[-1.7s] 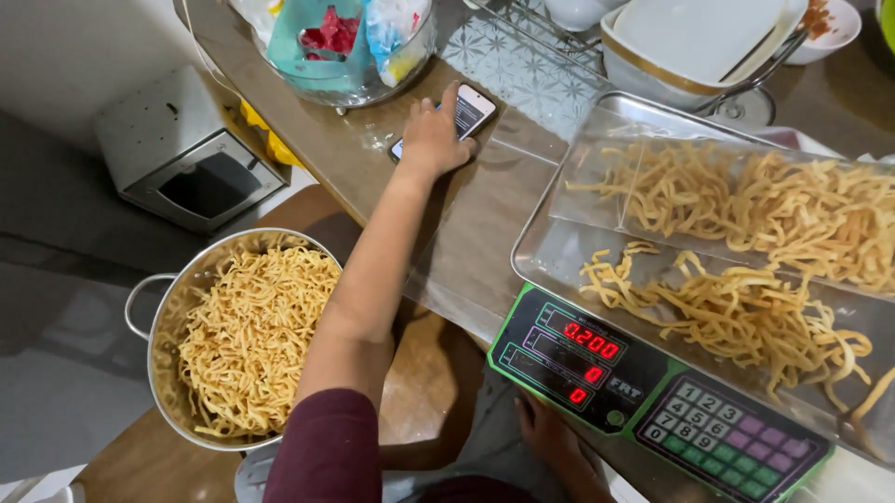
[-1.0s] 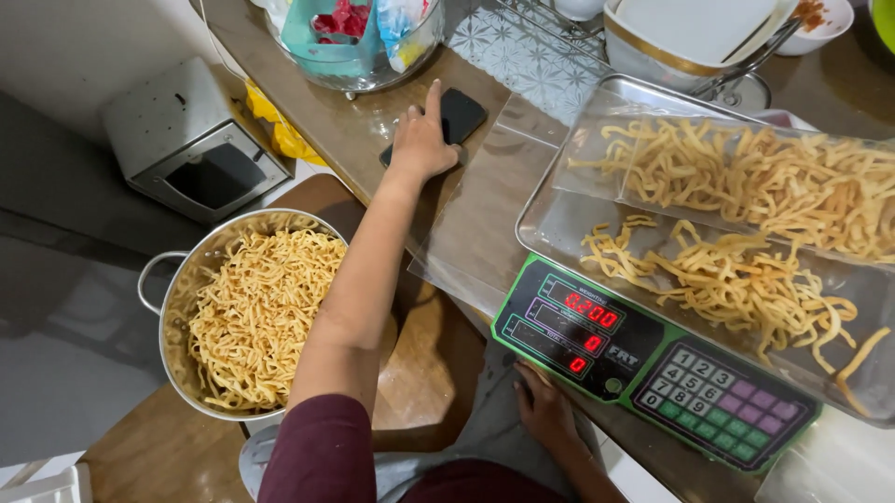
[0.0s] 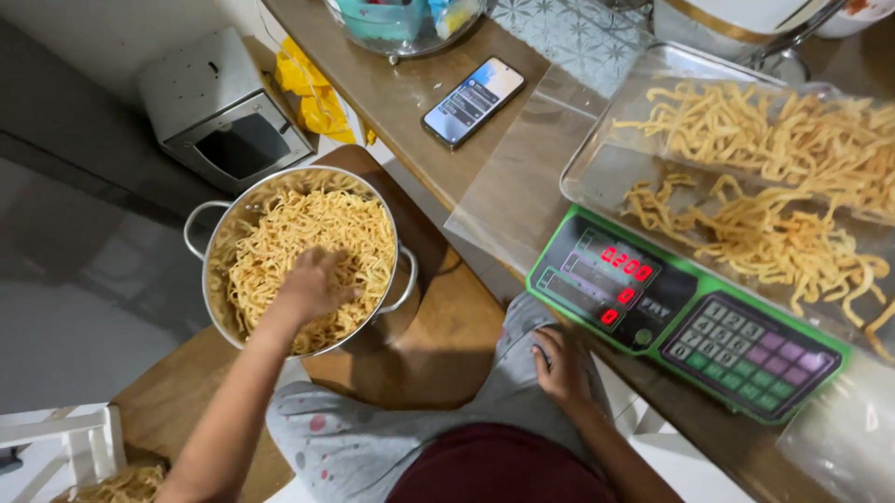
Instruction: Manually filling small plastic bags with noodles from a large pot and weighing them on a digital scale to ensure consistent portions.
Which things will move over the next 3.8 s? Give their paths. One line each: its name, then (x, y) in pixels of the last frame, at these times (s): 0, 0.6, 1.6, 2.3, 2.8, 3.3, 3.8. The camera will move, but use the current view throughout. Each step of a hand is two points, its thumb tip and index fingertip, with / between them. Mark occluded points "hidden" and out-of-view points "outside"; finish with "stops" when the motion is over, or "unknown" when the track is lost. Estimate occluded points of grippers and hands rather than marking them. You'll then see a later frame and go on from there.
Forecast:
left hand: (363, 300)/(341, 254) (344, 326)/(357, 290) (333, 327)/(353, 301) (299, 268)/(300, 264) (318, 270)/(320, 267) (410, 154)/(407, 156) (610, 69)/(692, 42)
right hand: (533, 348)/(533, 332) (534, 350)/(534, 334) (537, 349)/(536, 335) (537, 351)/(536, 335) (537, 352)/(537, 336) (563, 447)/(542, 414) outside/(700, 452)

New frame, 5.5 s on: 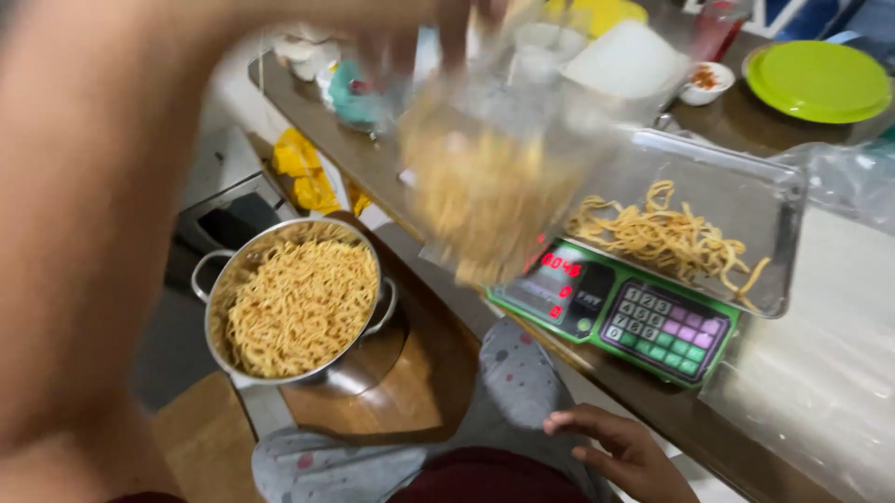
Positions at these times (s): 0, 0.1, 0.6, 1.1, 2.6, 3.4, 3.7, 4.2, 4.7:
clear plastic bag of noodles: hidden (447, 261) (435, 398) (426, 379) (420, 388) (446, 402) (463, 416) (453, 416) (443, 411)
right hand: (573, 447)/(552, 424) (558, 447)/(538, 427) (467, 390)/(457, 385) (430, 394)/(430, 387) (408, 396)/(414, 399) (458, 344)/(448, 336) (470, 355)/(449, 347) (445, 356)/(432, 363) (431, 357)/(418, 365)

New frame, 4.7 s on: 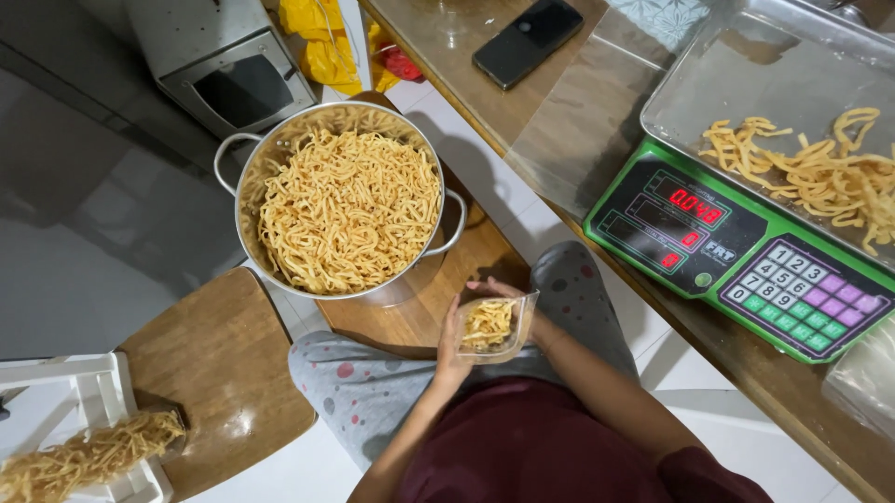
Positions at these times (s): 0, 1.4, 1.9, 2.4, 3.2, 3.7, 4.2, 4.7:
clear plastic bag of noodles: (491, 326) (496, 325) (491, 328) (491, 327) (489, 332) (488, 335) (485, 336) (468, 340)
clump of fried noodles: hidden hidden outside (881, 139) (894, 90) outside (774, 122) (464, 310)
left hand: (486, 333)/(455, 294) (483, 353)/(480, 337) (465, 367)/(478, 302) (466, 367)/(479, 300) (470, 368)/(480, 302) (470, 369)/(481, 303) (485, 370)/(480, 306) (483, 367)/(475, 308)
right hand: (489, 273)/(470, 279) (547, 307)/(533, 292) (867, 234)/(890, 131) (856, 151)/(853, 112) outside outside (774, 154)/(790, 97) (464, 322)/(473, 292)

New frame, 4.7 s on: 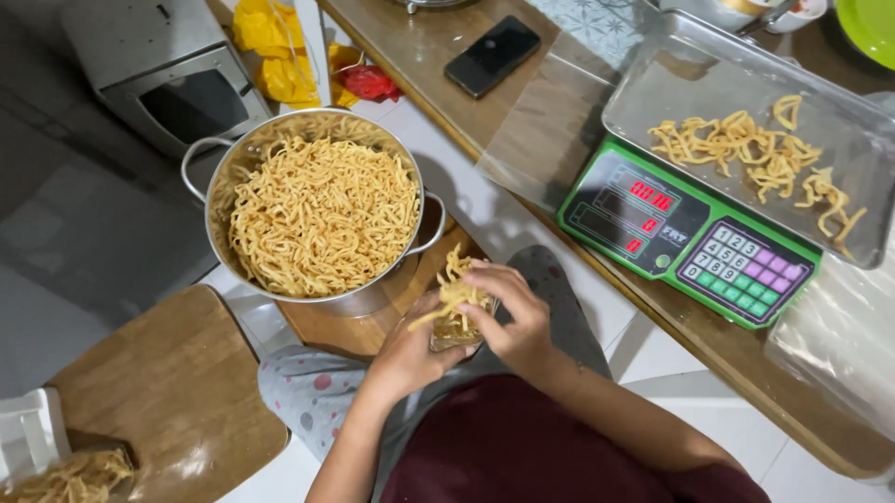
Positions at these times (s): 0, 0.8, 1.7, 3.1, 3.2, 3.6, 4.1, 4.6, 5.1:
clear plastic bag of noodles: (456, 326) (453, 323) (457, 318) (474, 316) stops
clump of fried noodles: (456, 291) (457, 313) hidden hidden hidden hidden hidden hidden hidden
clump of fried noodles: (831, 207) (831, 207) (831, 207) (831, 207) (822, 188) (791, 161) (811, 164) (879, 133) (541, 248)
left hand: (472, 350)/(460, 296) (465, 355)/(463, 288) (438, 336)/(459, 287) (463, 349)/(466, 286) (461, 349)/(465, 285) (459, 350)/(462, 288) (460, 349)/(463, 287) (467, 344)/(465, 287) (473, 352)/(470, 286)
right hand: (456, 304)/(464, 273) (479, 325)/(457, 314) (471, 313)/(482, 314) (827, 181)/(870, 191) (809, 157)/(852, 175) (763, 171)/(784, 138) (811, 164)/(813, 142) (870, 138)/(880, 112) (552, 242)/(552, 210)

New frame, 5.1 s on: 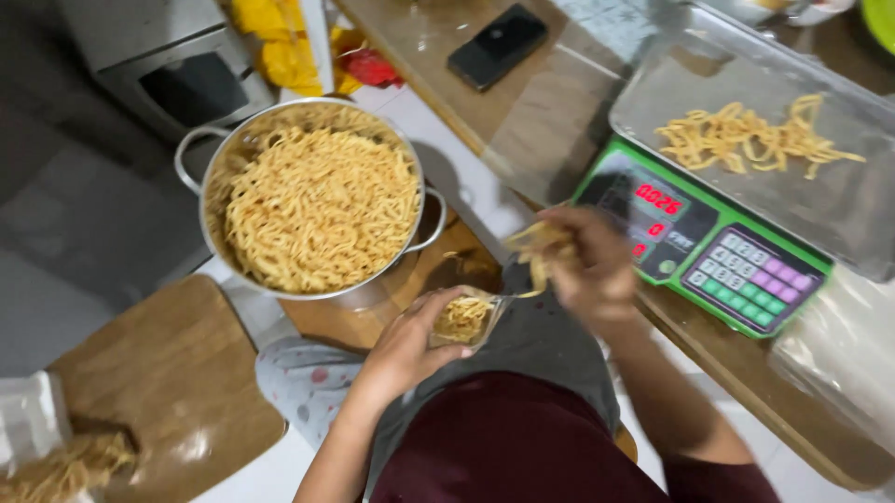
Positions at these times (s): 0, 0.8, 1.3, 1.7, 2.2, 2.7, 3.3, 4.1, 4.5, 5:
clump of fried noodles: (540, 251) (452, 320) hidden hidden hidden hidden hidden hidden hidden hidden
clump of fried noodles: (803, 131) (803, 131) (803, 131) (803, 131) (794, 134) (803, 129) (769, 109) (454, 314) hidden hidden
right hand: (551, 247)/(552, 214) (467, 318)/(453, 309) (655, 212)/(638, 172) (778, 167)/(817, 79) (772, 166)/(785, 125) (799, 139)/(801, 120) (764, 126)/(781, 95) (473, 324)/(457, 298) (680, 239)/(669, 236) (817, 192)/(817, 161)

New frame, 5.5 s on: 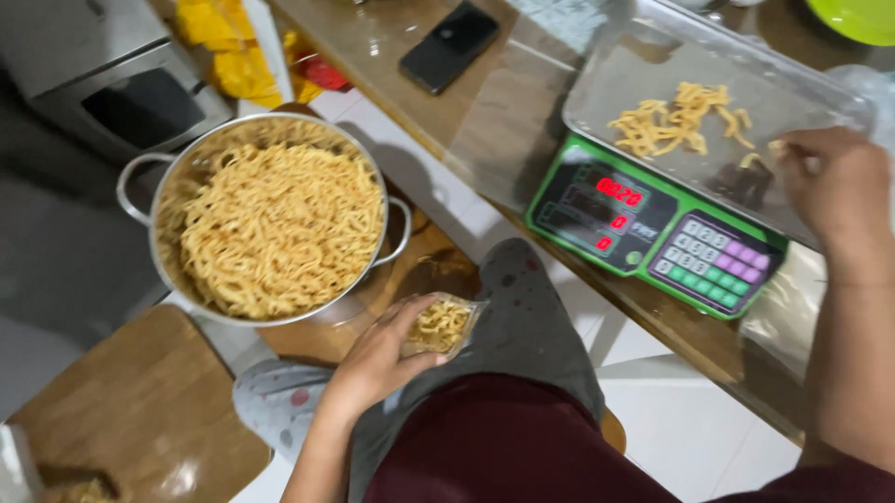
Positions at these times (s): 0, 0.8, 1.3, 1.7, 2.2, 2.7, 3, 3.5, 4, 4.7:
clear plastic bag of noodles: (441, 326) (424, 335) (431, 331) (435, 348) (434, 326) (438, 324) (430, 330) stops
small pinch of fried noodles: (776, 148) (427, 325) hidden hidden hidden hidden hidden hidden hidden hidden
left hand: (442, 359)/(439, 297) (436, 376)/(431, 314) (411, 347)/(408, 347) (418, 349)/(413, 350) (411, 343)/(408, 350) (418, 349)/(409, 356) (417, 341)/(413, 351) (399, 330)/(402, 342) (407, 336)/(406, 350) (404, 347)/(403, 360)
right hand: (779, 152)/(777, 140) (446, 377)/(435, 347) (445, 341)/(443, 339) (473, 324)/(479, 311) (463, 337)/(464, 325) (457, 370)/(450, 342) (425, 350)/(428, 338) (455, 333)/(470, 337) (455, 356)/(436, 303) (446, 337)/(430, 308)

